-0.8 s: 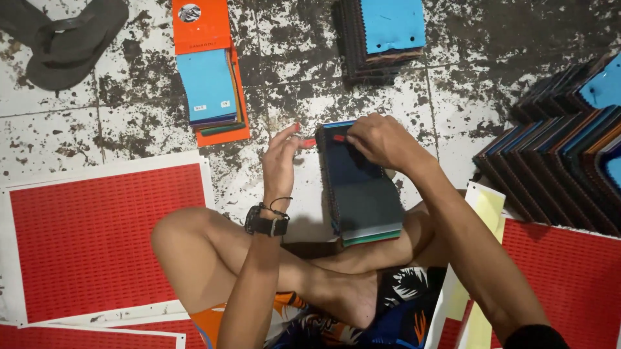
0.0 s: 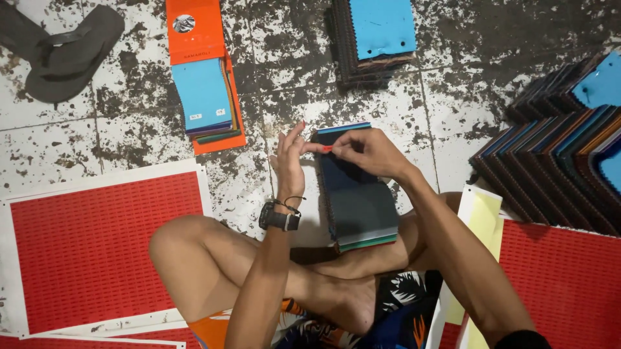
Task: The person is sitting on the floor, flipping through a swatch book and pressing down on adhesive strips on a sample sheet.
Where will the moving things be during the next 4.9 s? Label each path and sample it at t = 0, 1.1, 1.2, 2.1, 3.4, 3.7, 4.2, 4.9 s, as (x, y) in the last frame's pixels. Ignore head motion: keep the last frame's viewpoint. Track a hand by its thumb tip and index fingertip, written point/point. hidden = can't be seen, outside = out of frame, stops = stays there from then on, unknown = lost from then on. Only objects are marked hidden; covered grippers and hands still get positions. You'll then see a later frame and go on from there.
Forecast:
left hand: (299, 135)/(311, 124) (315, 160)/(326, 146) (315, 158)/(326, 145) (308, 151)/(303, 122) (310, 156)/(326, 142) (293, 154)/(294, 126) (303, 147)/(309, 121) (311, 147)/(314, 125)
right hand: (334, 153)/(332, 149) (340, 139)/(343, 130) (341, 140)/(338, 126) (333, 140)/(329, 136) (342, 134)/(340, 129) (341, 134)/(344, 136) (338, 153)/(335, 151) (334, 150)/(333, 148)

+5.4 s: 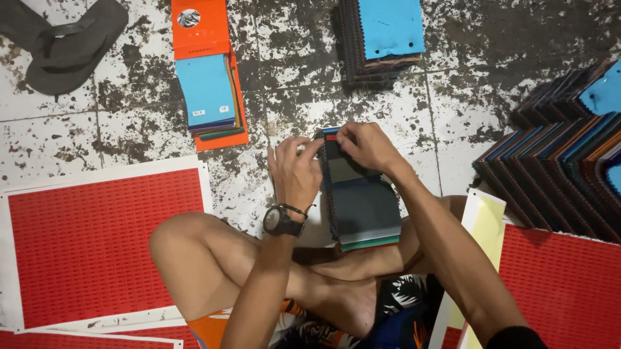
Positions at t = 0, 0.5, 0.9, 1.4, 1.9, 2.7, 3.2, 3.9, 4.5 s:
small red sticker: hidden hidden (299, 144) (332, 147) (333, 138) (332, 136) (331, 135) hidden hidden
left hand: (310, 162)/(321, 143) (313, 158)/(327, 142) (297, 152)/(298, 122) (311, 142)/(307, 116) (314, 155)/(325, 147) (319, 153)/(328, 139) (310, 150)/(317, 138) (316, 155)/(335, 146) (334, 170)/(335, 147)
right hand: (340, 139)/(340, 143) (344, 139)/(342, 125) (343, 132)/(345, 135) (344, 150)/(340, 148) (342, 142)/(339, 142) (342, 140)/(346, 131) (348, 130)/(347, 133) (346, 151)/(347, 152) (349, 181)/(340, 145)

